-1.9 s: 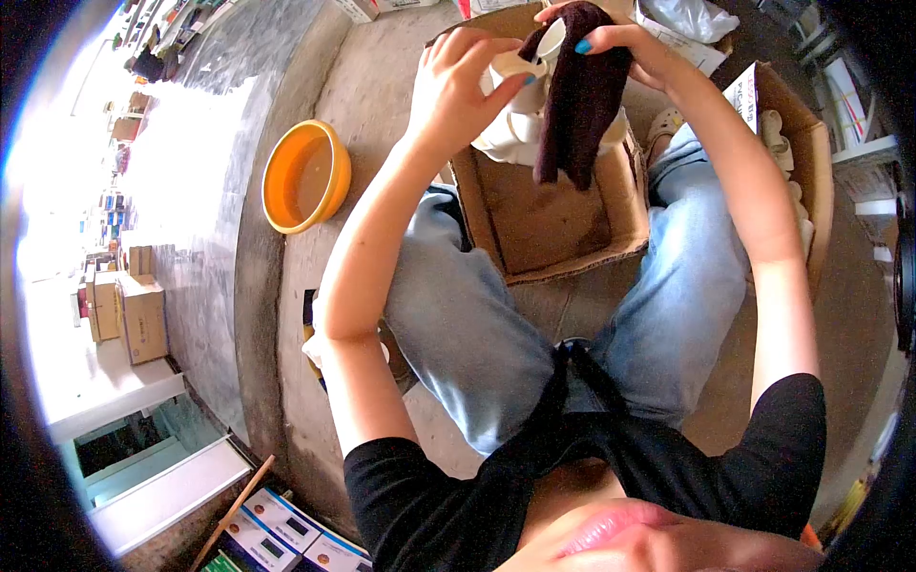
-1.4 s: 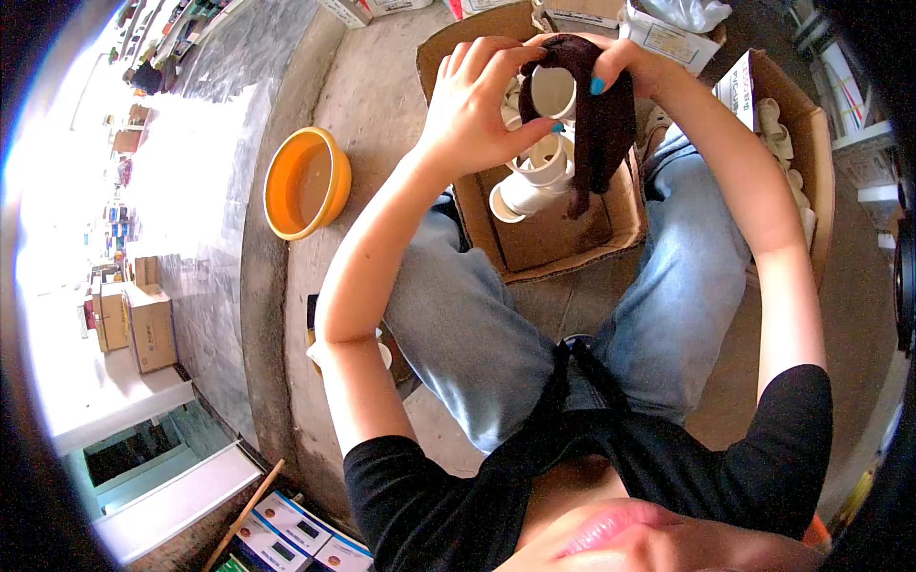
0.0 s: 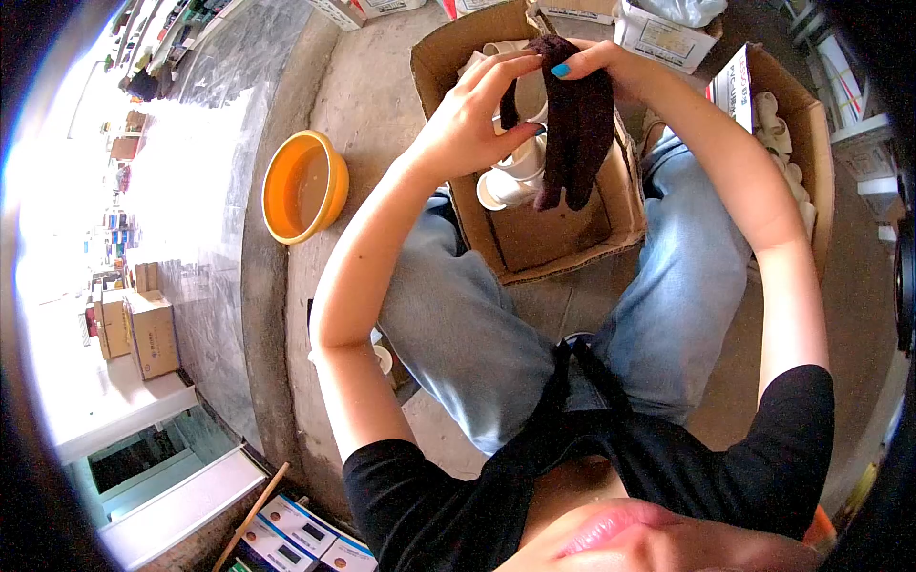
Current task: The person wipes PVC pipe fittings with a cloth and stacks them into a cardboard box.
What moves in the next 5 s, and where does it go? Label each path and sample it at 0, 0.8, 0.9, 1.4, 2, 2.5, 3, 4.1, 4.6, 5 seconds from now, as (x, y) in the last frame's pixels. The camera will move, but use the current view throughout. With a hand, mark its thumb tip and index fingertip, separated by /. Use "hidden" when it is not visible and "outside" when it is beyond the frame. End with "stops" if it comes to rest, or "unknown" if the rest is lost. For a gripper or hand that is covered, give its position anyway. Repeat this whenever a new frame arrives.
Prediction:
dark maroon cloth: (575, 122) (507, 91) (499, 90) (519, 132) (556, 155) (532, 77) (542, 132) (522, 82) (528, 129) (526, 121)
bunch of white PVC pipe fittings: (515, 160) (488, 145) (486, 144) (492, 147) (517, 132) (509, 110) (498, 148) (504, 121) (485, 144) (489, 135)
left hand: (534, 120)/(539, 58) (470, 71)/(474, 73) (457, 63)/(473, 69) (477, 72)/(481, 73) (535, 143)/(507, 82) (515, 94)/(509, 84) (514, 109)/(512, 95) (504, 90)/(502, 76) (503, 92)/(503, 84) (497, 86)/(499, 71)
right hand: (561, 72)/(531, 69) (510, 107)/(486, 37) (508, 94)/(487, 37) (504, 82)/(489, 42) (554, 145)/(519, 91) (542, 93)/(521, 35) (531, 110)/(514, 56) (525, 72)/(505, 25) (514, 88)/(498, 33) (513, 95)/(490, 32)

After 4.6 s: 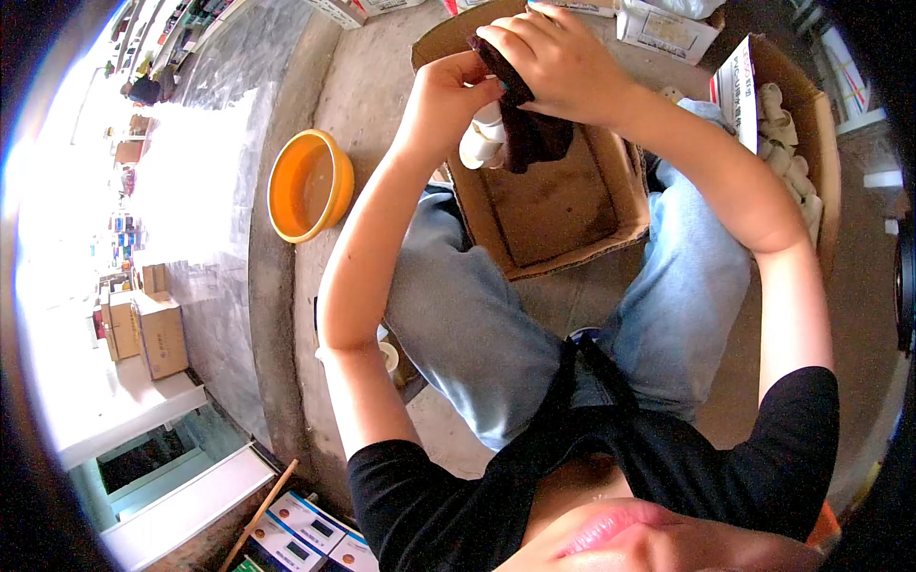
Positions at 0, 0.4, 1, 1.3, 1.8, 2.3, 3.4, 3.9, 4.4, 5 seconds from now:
dark maroon cloth: (527, 122) (525, 113) (569, 138) (528, 84) (538, 115) (517, 108) (518, 83) (532, 130) (572, 145) (515, 72)
bunch of white PVC pipe fittings: (484, 137) (488, 129) (514, 147) (502, 113) (495, 130) (488, 124) (509, 114) (492, 146) (525, 131) (508, 107)
left hand: (501, 85)/(501, 77) (495, 79)/(497, 64) (503, 125)/(526, 102) (500, 71)/(505, 62) (513, 83)/(513, 79) (503, 93)/(496, 82) (513, 90)/(516, 84) (506, 102)/(502, 94) (510, 137)/(525, 125) (516, 87)/(514, 83)
right hand: (511, 80)/(492, 25) (512, 88)/(486, 25) (554, 121)/(510, 70) (526, 86)/(500, 25) (521, 61)/(499, 24) (510, 84)/(482, 30) (519, 66)/(499, 31) (516, 95)/(489, 45) (556, 132)/(513, 77) (523, 60)/(497, 19)

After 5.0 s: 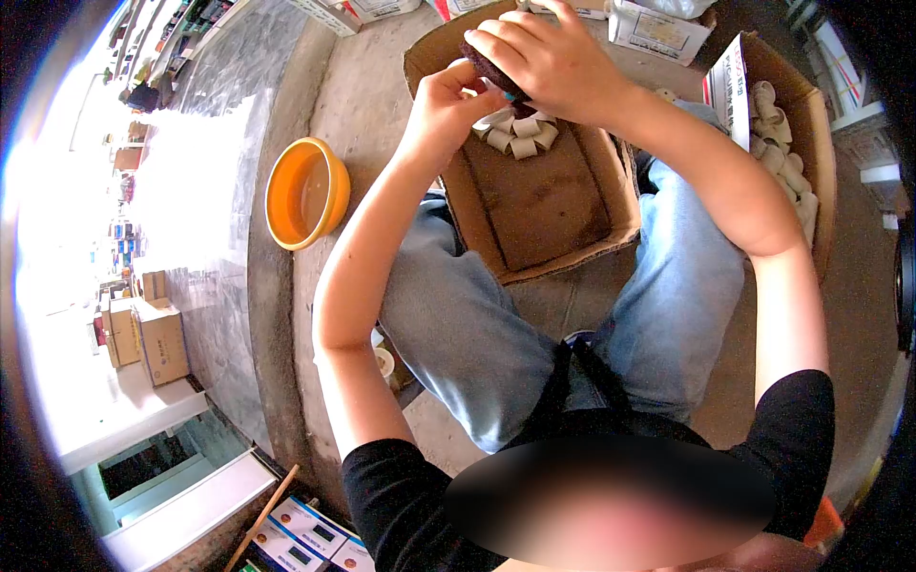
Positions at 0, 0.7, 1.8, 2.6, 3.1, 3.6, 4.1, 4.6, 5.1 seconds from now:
dark maroon cloth: (499, 80) (509, 119) (512, 90) (562, 128) (508, 83) (558, 56) (494, 32) (527, 57) (536, 52)
bunch of white PVC pipe fittings: (494, 114) (469, 143) (482, 120) (507, 145) (469, 93) (463, 65) (485, 96) (498, 104) (503, 108)
left hand: (503, 95)/(500, 91) (495, 96)/(501, 86) (489, 60)/(496, 60) (512, 131)/(521, 120) (473, 61)/(471, 56) (394, 54)/(409, 43) (417, 49)/(431, 40) (447, 62)/(457, 60) (477, 86)/(462, 40)
right hand: (507, 68)/(481, 29) (498, 104)/(466, 48) (506, 79)/(472, 19) (555, 122)/(501, 69) (519, 61)/(479, 19) outside (499, 40)/(497, 16) (532, 76)/(497, 53) (536, 57)/(531, 23)

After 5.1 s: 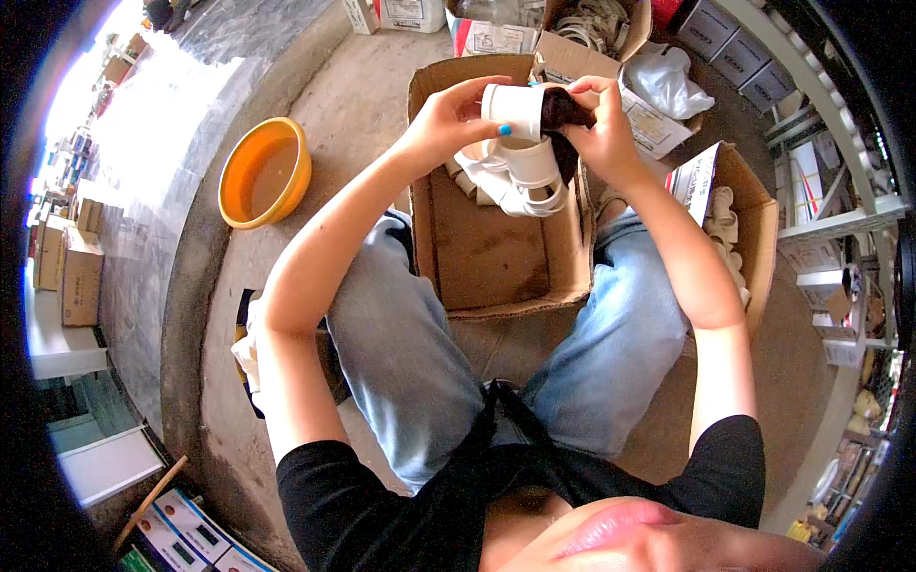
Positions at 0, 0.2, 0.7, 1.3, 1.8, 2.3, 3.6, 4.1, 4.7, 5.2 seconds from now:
dark maroon cloth: (564, 117) (569, 108) (550, 155) (570, 178) (581, 196) (563, 168) (573, 202) (564, 195) (566, 197) (556, 186)
bunch of white PVC pipe fittings: (518, 154) (522, 164) (504, 190) (503, 176) (527, 151) (519, 150) (515, 166) (515, 159) (518, 166) (514, 152)
left hand: (505, 127)/(507, 82) (510, 113)/(506, 94) (502, 108)/(506, 127) (520, 140)/(517, 130) (487, 136)/(537, 102) (516, 146)/(516, 105) (493, 145)/(534, 108) (517, 158)/(512, 107) (498, 147)/(530, 99) (508, 150)/(505, 95)
right hand: (562, 121)/(572, 92) (555, 113)/(567, 94) (563, 178)/(528, 132) (554, 163)/(538, 133) (575, 127)/(572, 149) (540, 138)/(549, 103) (546, 142)/(530, 128) (537, 155)/(546, 123) (539, 139)/(530, 124) (531, 151)/(538, 119)

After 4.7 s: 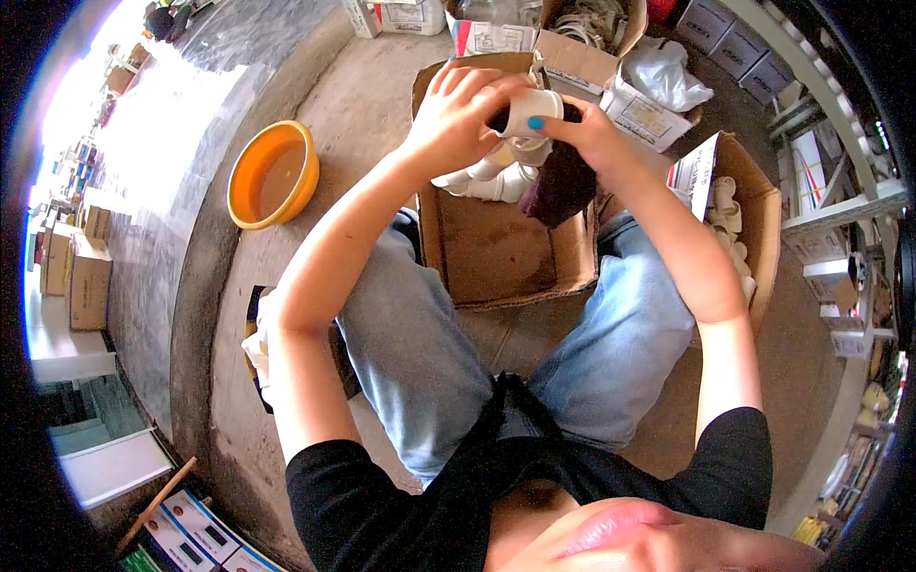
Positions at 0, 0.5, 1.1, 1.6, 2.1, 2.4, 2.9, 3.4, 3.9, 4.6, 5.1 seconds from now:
dark maroon cloth: (563, 179) (553, 170) (552, 177) (557, 185) (551, 179) (562, 178) (561, 182) (563, 186) (581, 242) (579, 235) (571, 204)
bunch of white PVC pipe fittings: (515, 152) (512, 139) (508, 140) (515, 146) (508, 140) (515, 142) (516, 150) (518, 146) (539, 201) (513, 170) (532, 159)
left hand: (496, 134)/(524, 87) (505, 137)/(501, 85) (499, 131)/(505, 75) (508, 133)/(508, 80) (511, 132)/(506, 75) (513, 136)/(507, 88) (499, 133)/(521, 84) (514, 142)/(519, 93) (549, 193)/(532, 120) (500, 161)/(524, 105) (517, 187)/(506, 131)
right hand: (533, 124)/(526, 112) (527, 137)/(533, 107) (532, 128)/(528, 105) (528, 133)/(529, 108) (534, 130)/(533, 102) (539, 138)/(540, 109) (539, 129)/(528, 115) (537, 143)/(529, 113) (562, 192)/(555, 163) (542, 153)/(522, 139) (534, 182)/(527, 151)

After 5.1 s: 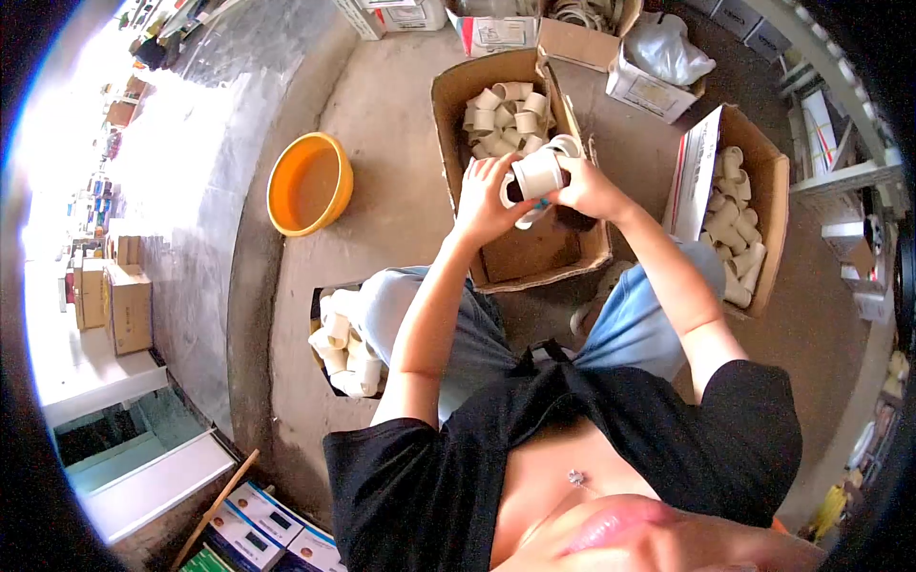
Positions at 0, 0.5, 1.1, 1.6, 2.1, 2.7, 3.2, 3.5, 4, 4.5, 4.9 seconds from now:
dark maroon cloth: (574, 212) (562, 205) (565, 197) (576, 203) (577, 205) (570, 197) (554, 187) (564, 177) (578, 155) (562, 170) (549, 182)
bunch of white PVC pipe fittings: (541, 177) (538, 174) (539, 175) (544, 167) (545, 173) (510, 156) (511, 160) (518, 155) (506, 169) (519, 187) (511, 176)
left hand: (531, 199)/(517, 156) (537, 196)/(526, 150) (538, 188)/(520, 138) (537, 187)/(547, 149) (548, 183)/(526, 152) (455, 131)/(477, 131) (459, 132)/(483, 129) (458, 134)/(482, 129) (462, 138)/(485, 142) (505, 148)/(509, 161) (493, 148)/(493, 151)
right hand: (543, 197)/(536, 171) (547, 191)/(543, 171) (550, 181)/(546, 161) (569, 160)/(553, 163) (549, 165)/(550, 163) (562, 157)/(561, 163) (555, 160)/(549, 156) (569, 151)/(561, 149) (571, 157)/(584, 134) (549, 166)/(559, 141) (533, 173)/(538, 166)

